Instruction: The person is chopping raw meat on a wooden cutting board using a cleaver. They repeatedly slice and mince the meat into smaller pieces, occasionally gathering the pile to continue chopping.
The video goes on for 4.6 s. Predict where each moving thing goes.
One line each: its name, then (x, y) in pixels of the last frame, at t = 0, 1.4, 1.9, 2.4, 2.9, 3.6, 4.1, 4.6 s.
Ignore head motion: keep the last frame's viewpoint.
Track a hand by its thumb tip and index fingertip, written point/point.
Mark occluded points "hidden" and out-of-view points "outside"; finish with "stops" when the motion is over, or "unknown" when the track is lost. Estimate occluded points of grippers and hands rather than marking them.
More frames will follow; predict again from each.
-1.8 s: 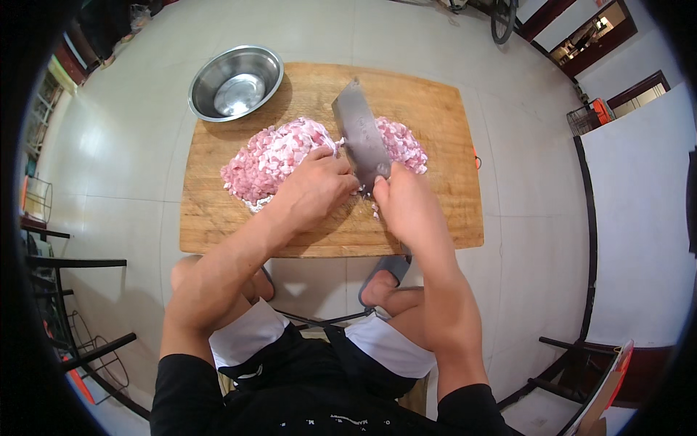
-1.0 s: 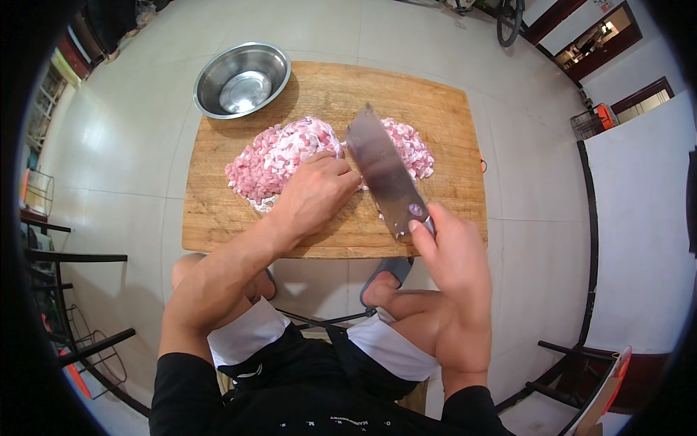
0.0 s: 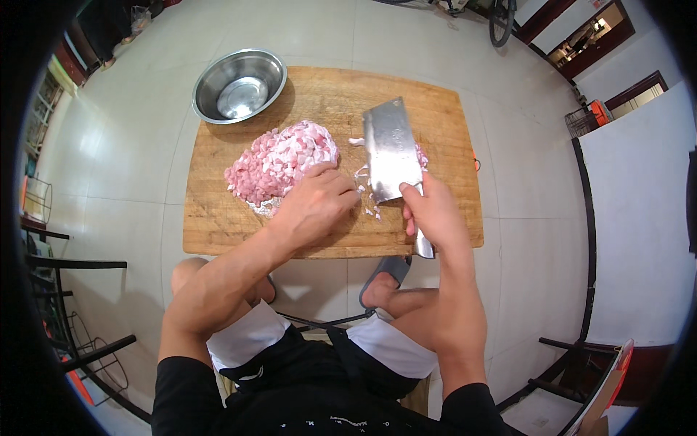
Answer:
steel meat cleaver: (393, 158) (392, 172) (384, 184) (378, 192) (361, 155) (396, 146) (371, 184) (358, 155)
left hand: (347, 208)/(351, 200) (345, 179)/(344, 171) (349, 174)/(345, 166) (345, 181)/(345, 171) (346, 180)/(345, 174) (349, 193)/(345, 180) (344, 196)/(344, 188) (347, 194)/(346, 189)
right hand: (401, 186)/(400, 193) (410, 220)/(416, 231) (400, 242)/(414, 243) (402, 238)/(413, 248) (377, 202)/(387, 208) (410, 183)/(416, 192) (397, 229)/(411, 239) (377, 205)/(387, 215)

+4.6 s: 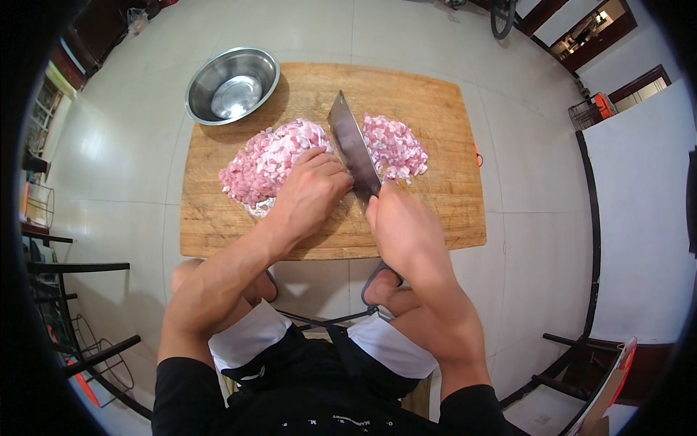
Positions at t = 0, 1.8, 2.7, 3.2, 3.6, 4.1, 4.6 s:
steel meat cleaver: (356, 153) (398, 135) (363, 154) (406, 150) (374, 179) (364, 164) (377, 149)
right hand: (376, 204)/(387, 214) (414, 157)/(416, 171) (386, 199)/(397, 208) (427, 176)/(429, 190) (403, 221)/(417, 227) (385, 218)/(395, 227) (396, 173)/(397, 186)

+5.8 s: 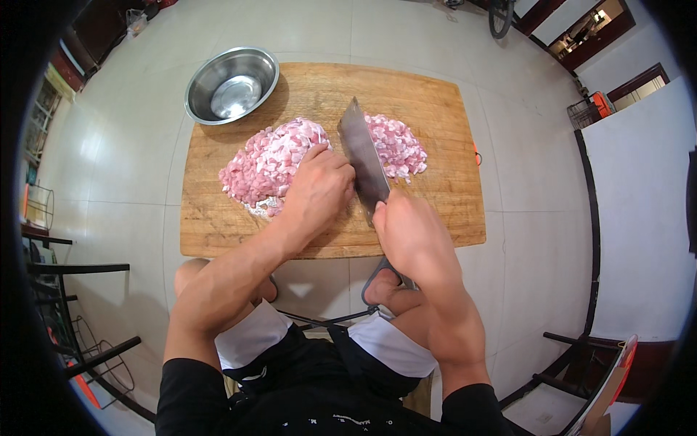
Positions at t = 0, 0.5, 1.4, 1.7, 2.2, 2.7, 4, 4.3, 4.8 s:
steel meat cleaver: (365, 163) (363, 151) (360, 145) (368, 147) (414, 141) (375, 180) (419, 148) (376, 165) (363, 159)
left hand: (348, 187)/(345, 184) (341, 174)/(340, 165) (344, 181)/(340, 177) (348, 182)/(346, 178) (329, 154)/(327, 148) (328, 189)/(327, 180) (345, 176)/(346, 166) (344, 178)/(349, 168) (346, 181)/(343, 181)
right hand: (380, 205)/(391, 216) (382, 188)/(393, 195) (376, 176)/(387, 185) (391, 170)/(397, 184) (433, 167)/(436, 181) (402, 207)/(407, 220) (406, 197)/(408, 206) (394, 215)/(405, 216) (382, 210)/(393, 215)

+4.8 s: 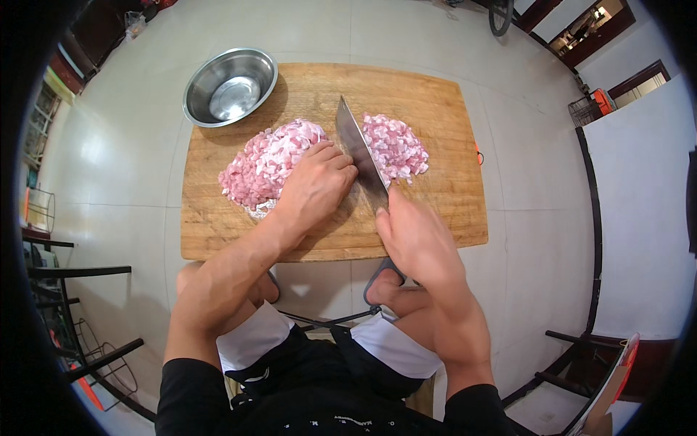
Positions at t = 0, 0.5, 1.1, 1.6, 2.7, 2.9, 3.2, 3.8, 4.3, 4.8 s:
steel meat cleaver: (364, 159) (390, 144) (370, 173) (355, 134) (369, 164) (366, 168) (364, 142) (368, 171) (352, 153) (373, 136)
right hand: (384, 211)/(395, 216) (390, 175)/(384, 180) (388, 221)/(405, 231) (372, 168)/(383, 173) (388, 218)/(398, 218) (387, 221)/(396, 220) (377, 190)/(386, 188) (388, 223)/(401, 225) (370, 202)/(384, 206) (386, 186)/(397, 191)

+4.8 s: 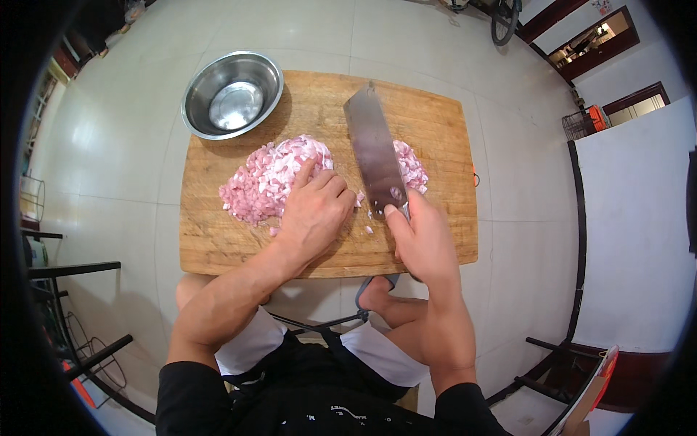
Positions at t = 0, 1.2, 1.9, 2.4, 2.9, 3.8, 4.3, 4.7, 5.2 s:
steel meat cleaver: (377, 157) (386, 161) (412, 169) (388, 183) (376, 198) (399, 179) (389, 199) (370, 168) (397, 156)
left hand: (345, 205)/(343, 202) (342, 201)/(341, 195) (351, 174)/(362, 158) (346, 189)/(345, 182) (335, 197)/(331, 188) (343, 191)/(349, 174) (342, 193)/(344, 189) (341, 202)/(341, 195) (340, 204)/(339, 201)
right hand: (387, 208)/(397, 213) (395, 192)/(392, 199) (419, 218)/(424, 231) (403, 233)/(417, 242) (393, 254)/(403, 257) (409, 222)/(417, 238) (404, 250)/(417, 255) (381, 217)/(392, 223) (401, 195)/(404, 206)

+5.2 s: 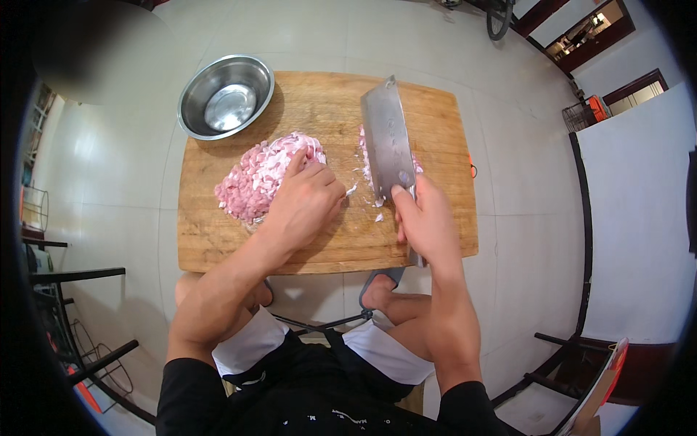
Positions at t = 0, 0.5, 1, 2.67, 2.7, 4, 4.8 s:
steel meat cleaver: (389, 149) (362, 195) (376, 159) (353, 159) (356, 160) (382, 186) (368, 173)
left hand: (335, 200)/(333, 197) (339, 199)/(334, 197) (343, 203)/(342, 200) (338, 211)/(339, 208) (337, 212)/(339, 207) (335, 190)/(339, 176) (349, 196)/(350, 192)
right hand: (395, 188)/(398, 199) (375, 252)/(392, 252) (384, 192)/(384, 198) (367, 198)/(375, 210) (368, 195)/(374, 207) (402, 236)/(416, 241) (383, 223)/(396, 227)

